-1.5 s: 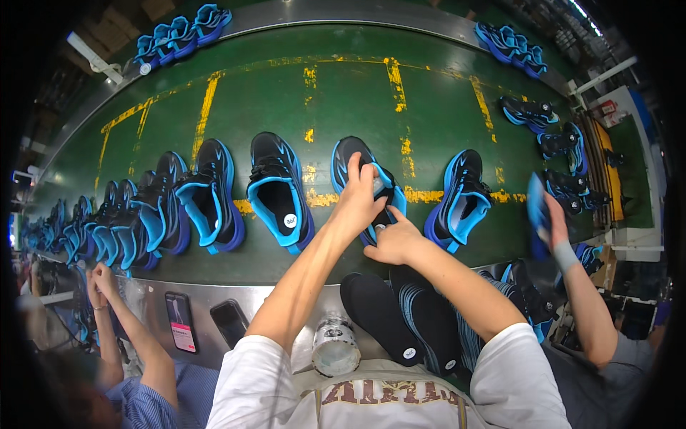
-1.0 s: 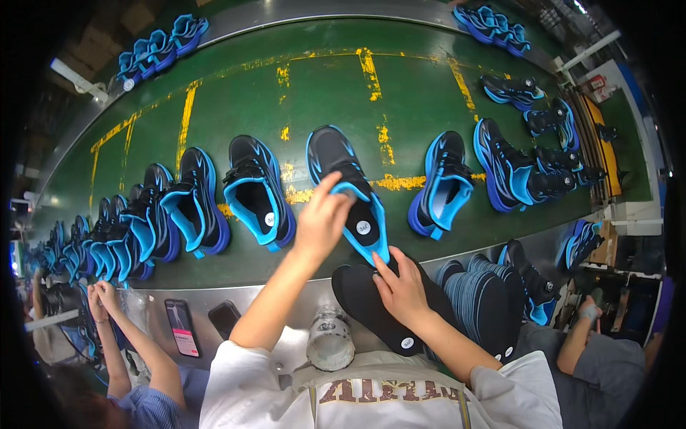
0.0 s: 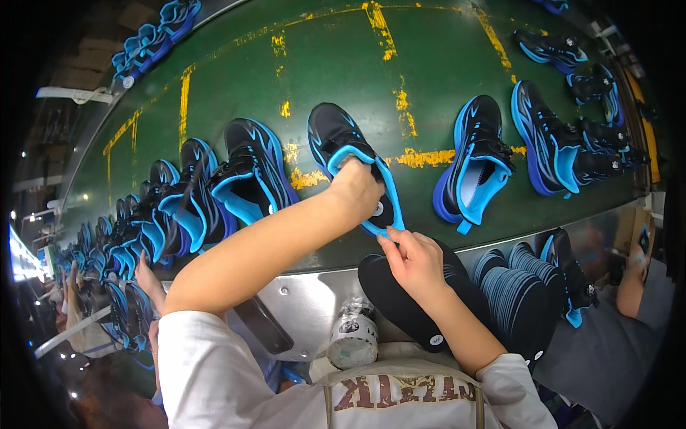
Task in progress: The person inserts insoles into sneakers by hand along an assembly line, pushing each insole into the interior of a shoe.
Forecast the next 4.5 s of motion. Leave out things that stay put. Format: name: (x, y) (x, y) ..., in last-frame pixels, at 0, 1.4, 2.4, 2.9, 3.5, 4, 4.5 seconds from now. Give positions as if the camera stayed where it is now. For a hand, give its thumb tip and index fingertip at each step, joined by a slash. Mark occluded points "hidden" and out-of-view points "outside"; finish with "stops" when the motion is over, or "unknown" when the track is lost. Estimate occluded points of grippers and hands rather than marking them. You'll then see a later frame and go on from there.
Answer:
black and blue sneaker: (475, 163) (475, 163) (475, 163) (475, 163) (472, 166) (491, 154) (487, 159)
black insole with blue underside: (459, 290) (459, 290) (478, 284) (479, 284) (522, 305) (550, 218) (529, 199)
left hand: (361, 201)/(369, 187) (371, 187)/(379, 166) (369, 201)/(367, 195) (342, 152)/(339, 140) (482, 161)/(499, 127) (510, 129)/(498, 133) (502, 130)/(494, 134)
right hand: (383, 241)/(390, 235) (402, 258)/(405, 247) (482, 341)/(504, 319) (483, 331)/(503, 318) (525, 333)/(526, 328) (553, 215)/(548, 212) (534, 197)/(534, 197)

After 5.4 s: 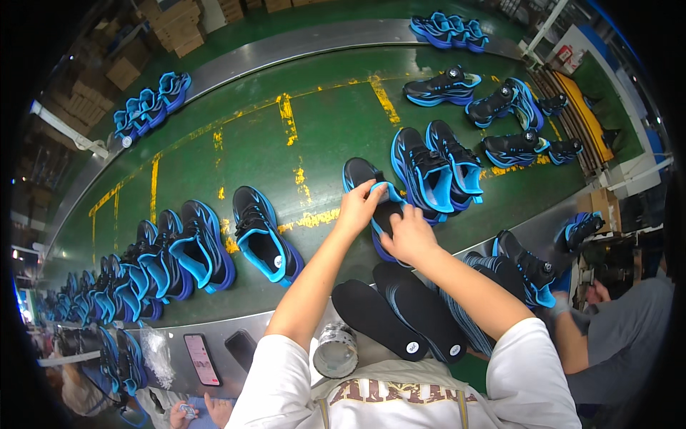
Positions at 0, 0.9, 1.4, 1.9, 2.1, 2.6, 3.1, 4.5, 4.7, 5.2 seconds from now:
black and blue sneaker: (377, 206) (376, 206) (375, 207) (371, 207) (372, 206) (378, 208) (374, 205) (338, 196) stops
black and blue sneaker: (421, 175) (421, 175) (421, 175) (421, 175) (421, 175) (421, 175) (421, 175) (425, 180) (425, 184) (420, 190)
black insole with blue underside: (387, 218) (383, 220) (384, 216) hidden hidden hidden (391, 219) (355, 204) stops
black insole with blue underside: (377, 319) (377, 319) (377, 319) (377, 319) (377, 319) (377, 319) (377, 319) (421, 300) (415, 304) (455, 205)
left hand: (384, 187)/(375, 183) (379, 191)/(372, 189) (379, 191)/(373, 188) (381, 205)/(374, 194) (384, 201)/(376, 190) (377, 183)/(369, 172) (379, 205)/(376, 190) (434, 157)/(424, 144) (423, 150)/(405, 154) (417, 163)/(410, 173)
right hand: (387, 235)/(397, 223) (382, 226)/(386, 221) (383, 231)/(380, 218) (372, 227)/(360, 212) (366, 228)/(355, 214) (393, 229)/(391, 223) (403, 242)/(407, 236) (449, 334)/(462, 301) (443, 342)/(446, 315) (483, 221)/(487, 223)

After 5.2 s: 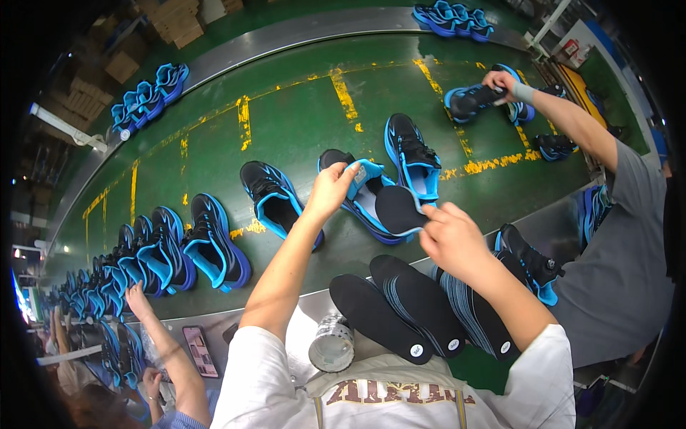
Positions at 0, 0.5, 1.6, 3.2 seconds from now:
black insole with blue underside: (403, 211) (370, 196) (379, 197) hidden
left hand: (357, 166)/(354, 177) (356, 166)/(353, 172) (359, 166)/(350, 169) (428, 172)/(422, 151)
right hand: (425, 235)/(431, 235) (371, 209)/(378, 203) (388, 215)/(389, 213) (458, 328)/(474, 306)

